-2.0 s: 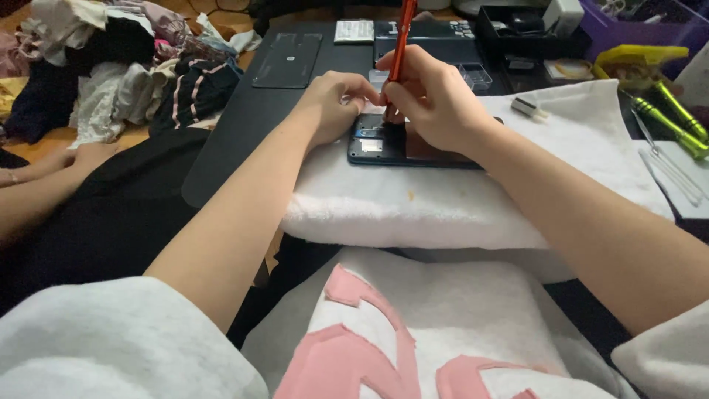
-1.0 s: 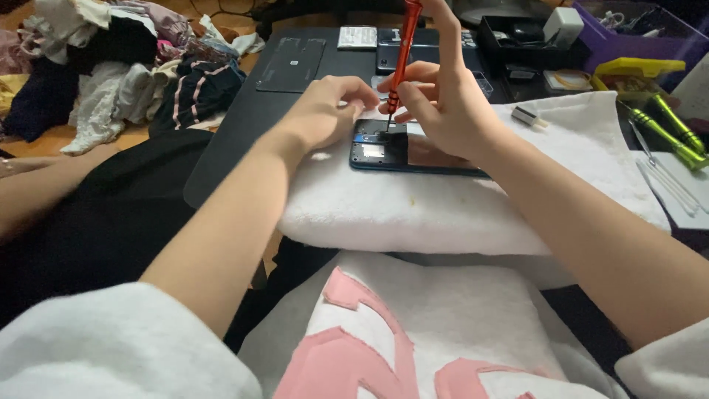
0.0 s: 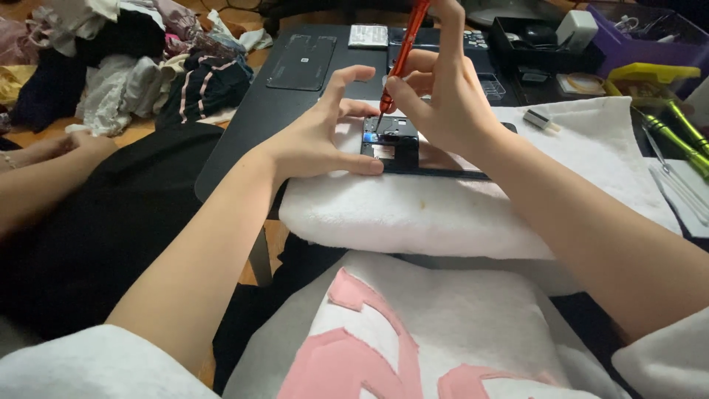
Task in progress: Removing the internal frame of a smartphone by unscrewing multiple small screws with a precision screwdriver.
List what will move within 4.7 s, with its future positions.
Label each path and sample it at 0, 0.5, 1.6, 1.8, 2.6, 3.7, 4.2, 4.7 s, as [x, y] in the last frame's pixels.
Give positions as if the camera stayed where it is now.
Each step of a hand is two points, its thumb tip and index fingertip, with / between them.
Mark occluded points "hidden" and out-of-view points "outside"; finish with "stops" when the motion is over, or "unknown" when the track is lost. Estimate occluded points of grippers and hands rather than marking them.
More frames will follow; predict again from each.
red precision screwdriver: [401, 61] [390, 59] [377, 55] [380, 59] [379, 59] [376, 64] [388, 59] [378, 62]
left hand: [371, 173]/[372, 71] [375, 171]/[375, 80] [383, 137]/[378, 100] [382, 116]/[377, 106] [383, 121]/[379, 105] stops
right hand: [398, 83]/[428, 3] [391, 84]/[404, 0] [363, 77]/outside [362, 79]/outside [385, 95]/outside [370, 84]/outside [383, 87]/outside [376, 91]/outside

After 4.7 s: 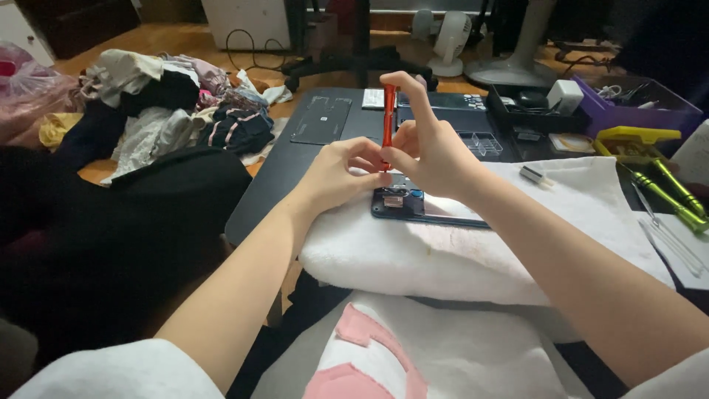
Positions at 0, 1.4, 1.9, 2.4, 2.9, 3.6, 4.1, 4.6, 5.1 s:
left hand: [389, 183]/[388, 161] [370, 171]/[379, 158] stops
right hand: [385, 154]/[389, 77] [372, 152]/[404, 75] [384, 155]/[382, 79] [388, 146]/[408, 71] [385, 147]/[396, 70] [374, 144]/[388, 74] [378, 143]/[407, 72] [380, 146]/[404, 70] [373, 146]/[405, 72]

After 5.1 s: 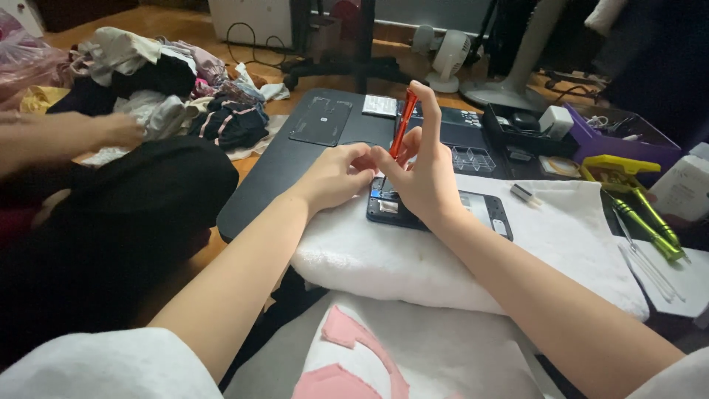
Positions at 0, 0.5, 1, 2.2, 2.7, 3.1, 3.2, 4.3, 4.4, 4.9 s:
left hand: [373, 176]/[384, 166] [372, 176]/[382, 167] [371, 175]/[384, 167] [371, 176]/[384, 167] [369, 177]/[382, 168] [367, 175]/[381, 169] [369, 174]/[382, 169] [386, 186]/[392, 184] [386, 185]/[396, 182] [387, 187]/[389, 186]
right hand: [378, 151]/[417, 84] [377, 151]/[412, 88] [394, 147]/[417, 82] [386, 152]/[418, 83] [377, 149]/[413, 80] [388, 153]/[418, 84] [395, 151]/[426, 85] [397, 158]/[430, 89] stops

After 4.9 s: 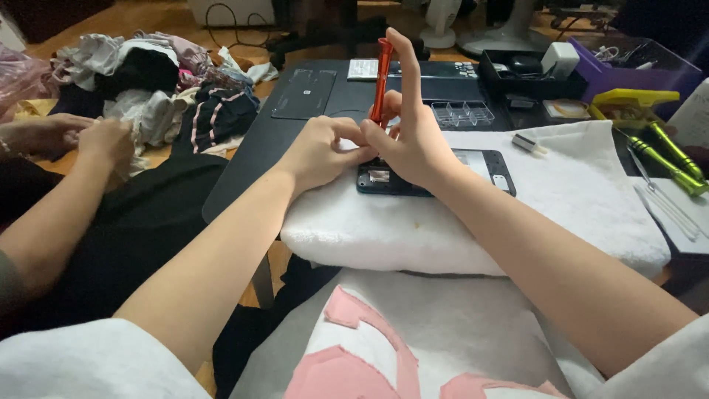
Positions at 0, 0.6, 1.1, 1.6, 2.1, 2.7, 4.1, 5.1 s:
red precision screwdriver: [379, 100] [376, 99] [375, 100] [367, 101] [366, 96] [364, 94] [368, 96] [404, 92]
left hand: [372, 153]/[375, 152] [375, 157]/[371, 155] [376, 149]/[380, 142] [381, 137]/[384, 127] [383, 134]/[375, 126] [384, 137]/[377, 125] [339, 124]/[363, 115] [348, 149]/[373, 144]
right hand: [374, 124]/[403, 35] [365, 111]/[393, 40] [373, 94]/[386, 37] [365, 57]/[353, 36] [364, 45]/[354, 34] [355, 94]/[357, 30] [366, 129]/[365, 27] [394, 115]/[433, 40]

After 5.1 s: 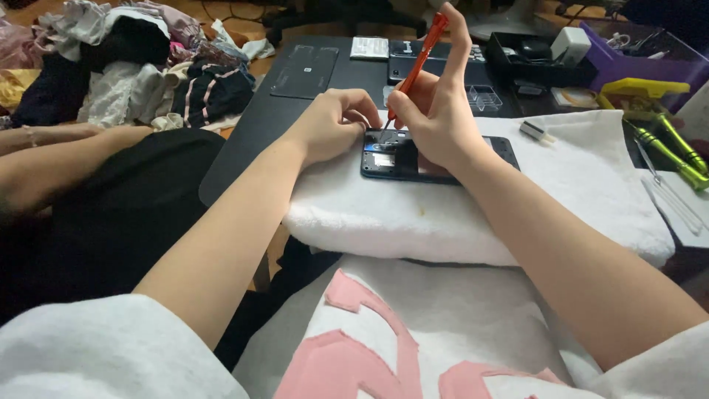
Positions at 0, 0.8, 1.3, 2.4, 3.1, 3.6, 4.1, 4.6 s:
red precision screwdriver: [414, 71] [434, 73] [458, 70] [546, 79] [512, 73] [431, 69] [419, 74] [416, 75]
left hand: [352, 131]/[378, 126] [374, 143]/[377, 141] [355, 138]/[372, 142] [456, 101]/[457, 102] [427, 100]/[432, 90] [378, 121]/[373, 115] stops
right hand: [402, 96]/[449, 14] [420, 88]/[478, 17] [442, 86]/[509, 22] [526, 75]/[606, 78] [490, 77]/[575, 58] [418, 88]/[469, 16] [402, 98]/[452, 16] [401, 97]/[445, 17]

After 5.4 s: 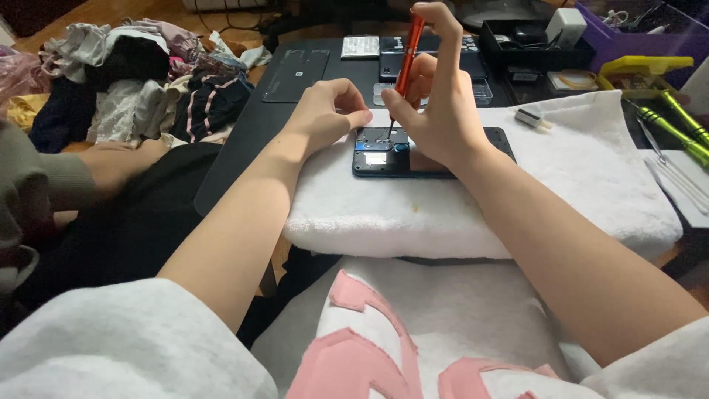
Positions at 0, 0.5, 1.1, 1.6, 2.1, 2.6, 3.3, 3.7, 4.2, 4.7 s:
left hand: [367, 117]/[364, 113] [366, 117]/[365, 113] [368, 117]/[365, 111] [367, 117]/[363, 113] [367, 115]/[365, 110] [366, 116]/[365, 111] [366, 117]/[365, 113] [366, 118]/[365, 113] [366, 118]/[363, 113] [372, 95]/[380, 91]
right hand: [391, 92]/[425, 14] [386, 98]/[413, 6] [392, 97]/[406, 5] [374, 96]/[415, 3] [408, 94]/[418, 1] [391, 96]/[422, 6] [395, 89]/[429, 11] [395, 92]/[426, 6] [391, 106]/[419, 1] [403, 103]/outside

